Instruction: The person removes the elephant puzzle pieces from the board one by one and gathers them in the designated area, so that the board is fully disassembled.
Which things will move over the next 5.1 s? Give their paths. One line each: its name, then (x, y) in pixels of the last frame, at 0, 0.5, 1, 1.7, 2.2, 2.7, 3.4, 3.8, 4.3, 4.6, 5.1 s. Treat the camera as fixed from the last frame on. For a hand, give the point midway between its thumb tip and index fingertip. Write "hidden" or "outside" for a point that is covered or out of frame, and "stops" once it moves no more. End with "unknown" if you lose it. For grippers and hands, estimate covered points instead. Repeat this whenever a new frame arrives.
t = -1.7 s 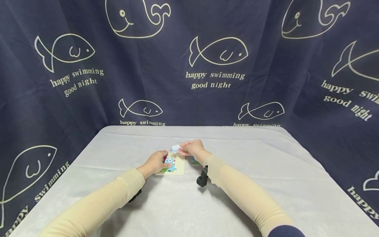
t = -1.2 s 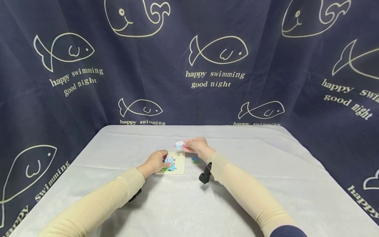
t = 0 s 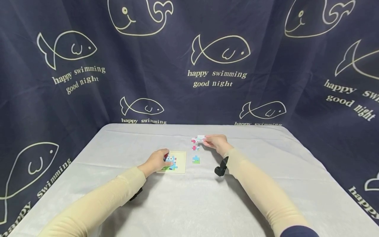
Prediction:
pale blue and white puzzle piece: (201, 139) (206, 139) (208, 140) stops
right hand: (209, 139) (214, 139) (216, 139) (221, 139) (221, 140) (217, 140) (206, 144) (201, 146) (193, 148) (188, 150) (182, 154)

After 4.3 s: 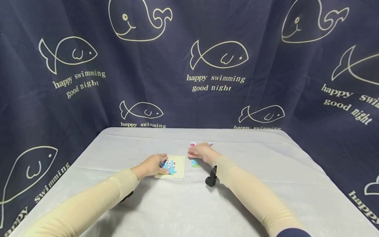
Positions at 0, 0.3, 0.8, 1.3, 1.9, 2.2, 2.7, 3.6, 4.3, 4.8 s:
blue puzzle piece with elephant eye: (171, 164) (171, 164) (171, 164) (171, 164) (171, 164) (171, 164) (170, 163) (170, 162) (171, 158) (174, 154)
right hand: (192, 151) (187, 153) (181, 158) (177, 164) (176, 166) (176, 166) (176, 165) (175, 162) (177, 156) (179, 153)

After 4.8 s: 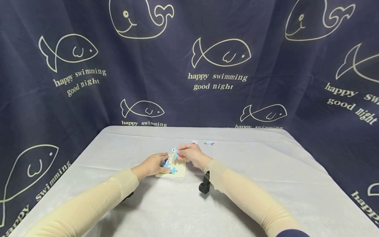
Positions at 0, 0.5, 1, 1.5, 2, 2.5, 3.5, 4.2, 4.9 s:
blue puzzle piece with elephant eye: (175, 153) (179, 151) (184, 150) (190, 150) (195, 149) (199, 149) (210, 152) stops
right hand: (180, 152) (183, 150) (189, 149) (194, 149) (201, 148) (205, 149) (216, 151) (219, 150) (216, 148)

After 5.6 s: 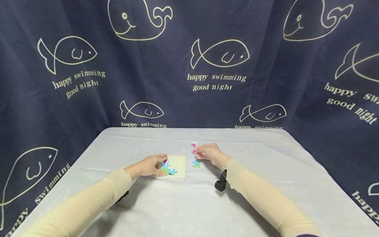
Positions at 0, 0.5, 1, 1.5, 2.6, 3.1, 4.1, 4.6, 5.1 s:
right hand: (199, 151) (190, 153) (185, 158) (178, 164) (176, 173) (177, 172) (177, 172) (178, 168) (180, 166)

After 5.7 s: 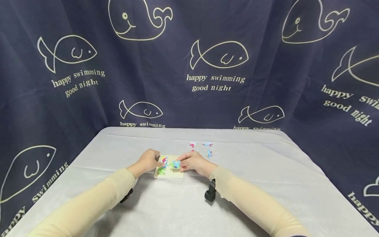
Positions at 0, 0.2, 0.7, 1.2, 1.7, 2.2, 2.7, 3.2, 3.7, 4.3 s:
blue and green puzzle piece: (175, 165) (177, 165) (183, 163) (196, 159) (206, 162) (208, 164) stops
right hand: (182, 164) (183, 163) (189, 161) (203, 157) (212, 160) (215, 163) (217, 165) (217, 158) (211, 156) (199, 156)

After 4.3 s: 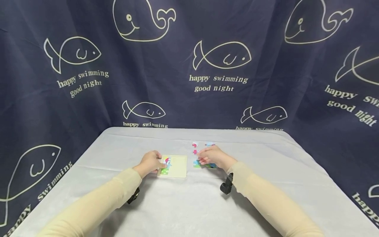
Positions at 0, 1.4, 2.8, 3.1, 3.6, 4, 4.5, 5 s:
right hand: (201, 156) (175, 158) (173, 163) (173, 163) (173, 161) stops

